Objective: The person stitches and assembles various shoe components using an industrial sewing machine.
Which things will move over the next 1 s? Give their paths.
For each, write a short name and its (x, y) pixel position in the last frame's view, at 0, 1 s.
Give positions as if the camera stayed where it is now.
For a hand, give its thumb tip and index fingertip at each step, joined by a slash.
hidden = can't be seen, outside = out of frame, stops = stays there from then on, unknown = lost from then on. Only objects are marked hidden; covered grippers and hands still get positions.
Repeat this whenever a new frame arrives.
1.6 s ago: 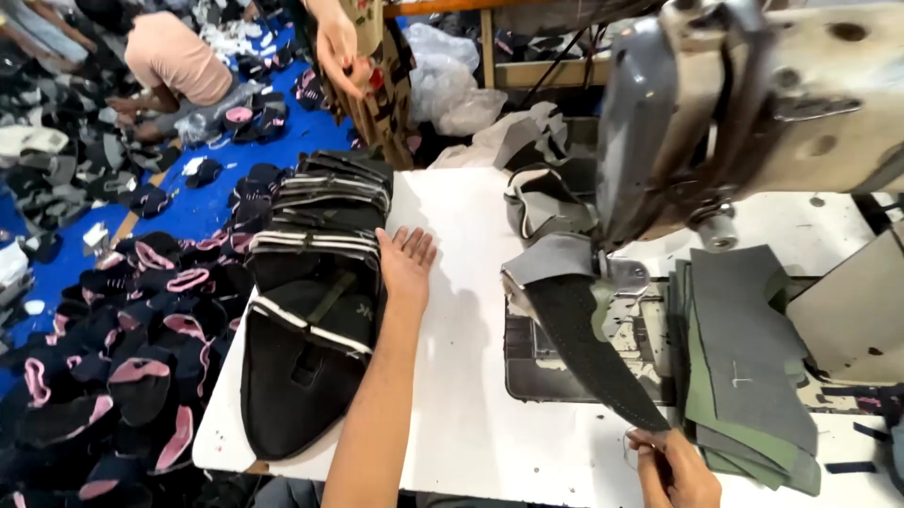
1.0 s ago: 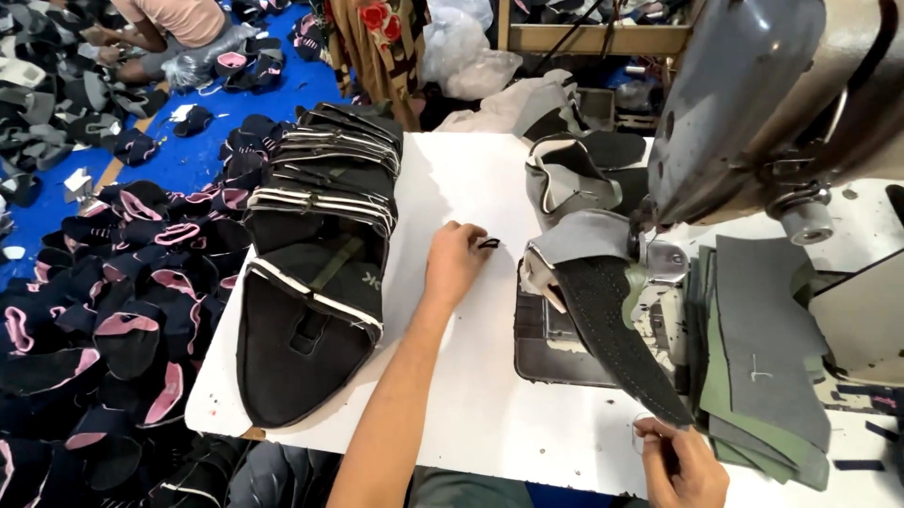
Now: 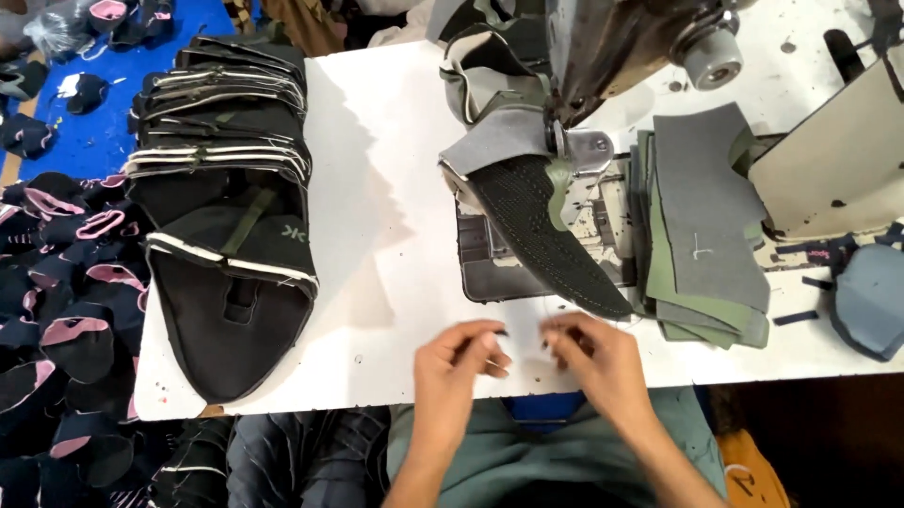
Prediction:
small black fabric strip: (542, 340) (570, 348)
left hand: (491, 335)/(501, 331) (526, 367)/(530, 353)
right hand: (548, 345)/(546, 340) (584, 350)/(589, 358)

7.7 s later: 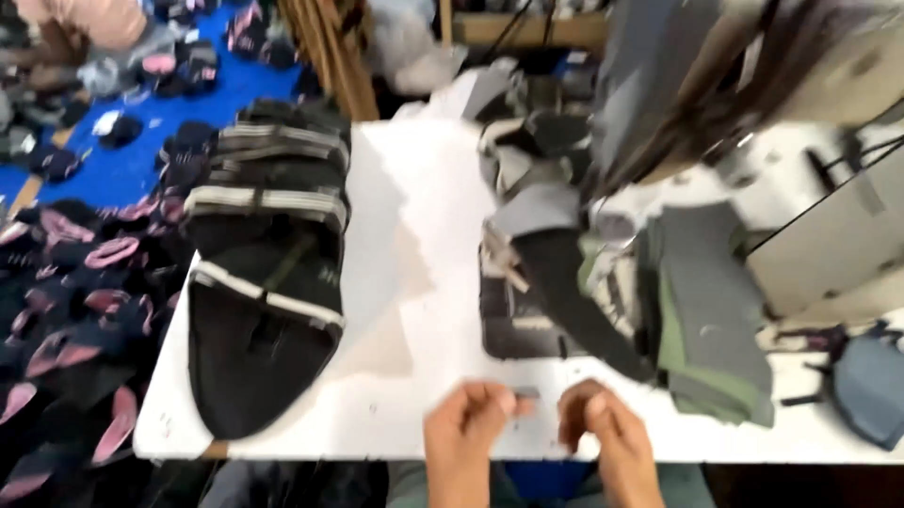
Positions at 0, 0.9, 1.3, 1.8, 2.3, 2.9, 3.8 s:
small black fabric strip: (524, 394) (532, 407) (517, 409) (517, 414) (522, 417) (529, 431) (539, 433)
left hand: (507, 401)/(510, 404) (495, 415)/(511, 409) (492, 415)/(503, 415) (493, 421)/(504, 419) (497, 424)/(508, 422) (508, 430)/(512, 431) (525, 430)/(524, 430)
right hand: (588, 408)/(567, 422) (560, 408)/(560, 423) (595, 396)/(548, 415) (588, 399)/(546, 430) (587, 401)/(553, 434) (563, 433)/(544, 428) (551, 437)/(550, 435)

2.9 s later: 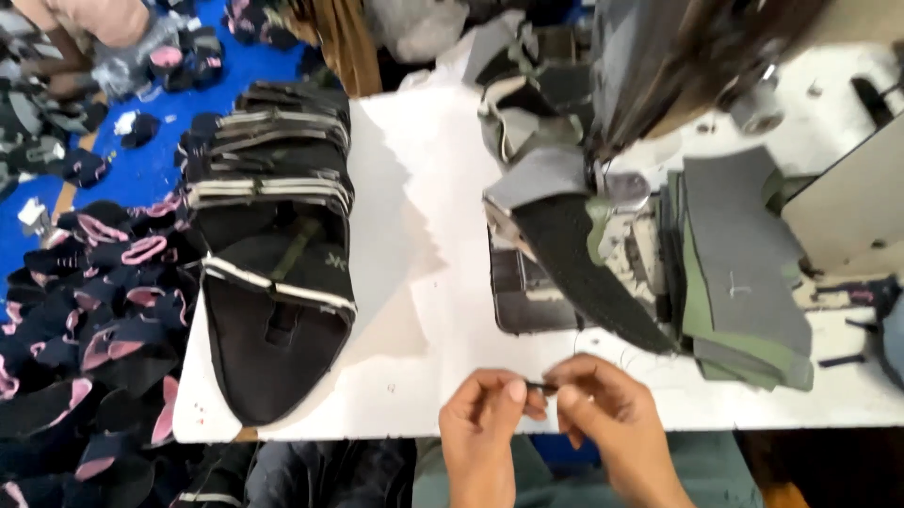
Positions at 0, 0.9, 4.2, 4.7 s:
black knit shoe upper with grey heel: (568, 247) (568, 247) (565, 226) (544, 147)
left hand: (518, 387)/(523, 388) (534, 386)/(534, 386) (586, 264)/(577, 244) (529, 163)/(517, 139)

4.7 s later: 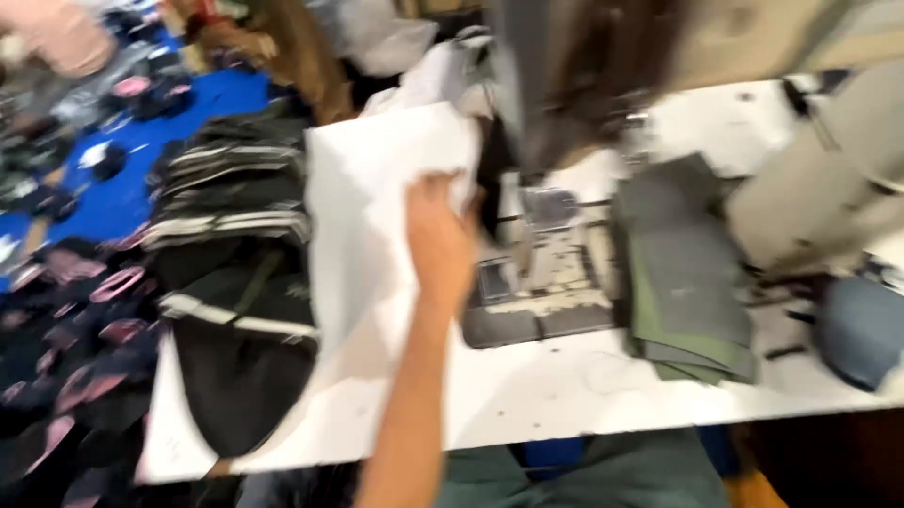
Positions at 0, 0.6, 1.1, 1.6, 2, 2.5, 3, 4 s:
left hand: (471, 195)/(457, 174) (230, 425)/(156, 443) (523, 369)/(519, 356) (523, 379)/(520, 367) stops

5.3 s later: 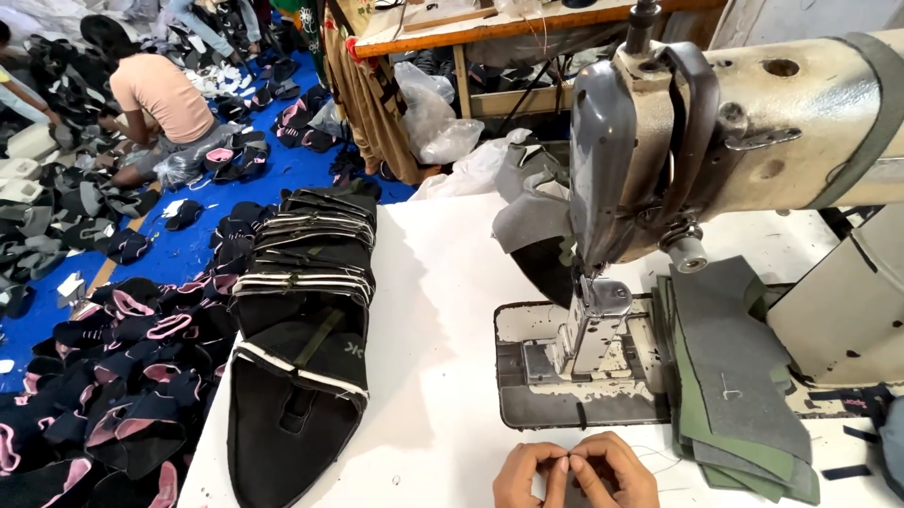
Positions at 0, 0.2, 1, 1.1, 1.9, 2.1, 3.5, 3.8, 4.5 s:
right hand: (574, 461)/(577, 458) (574, 460)/(577, 460) (574, 461)/(577, 459) (574, 460)/(576, 460) (575, 460)/(578, 458) (574, 458)/(577, 457) (583, 453)/(585, 453) stops

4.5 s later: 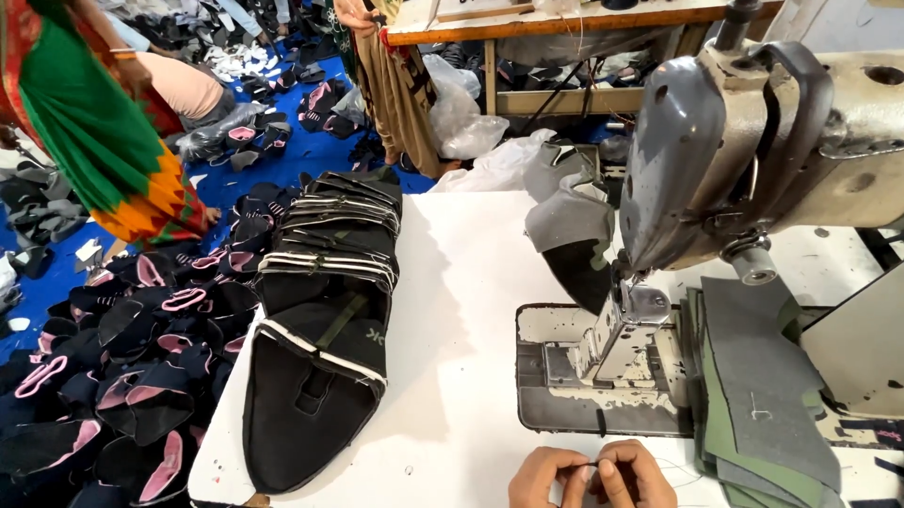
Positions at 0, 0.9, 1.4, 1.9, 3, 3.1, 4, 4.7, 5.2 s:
small black fabric strip: (593, 463) (595, 466) (598, 473) (593, 477) (490, 325) (485, 322) (480, 280) (457, 261) (462, 261)
right hand: (605, 462)/(605, 464) (610, 443)/(610, 446) (612, 463)/(615, 465) (608, 469)/(610, 472) (608, 463)/(598, 467) (608, 464)/(599, 469) (597, 467)/(592, 475) (585, 455)/(584, 459) (551, 467)/(547, 451)

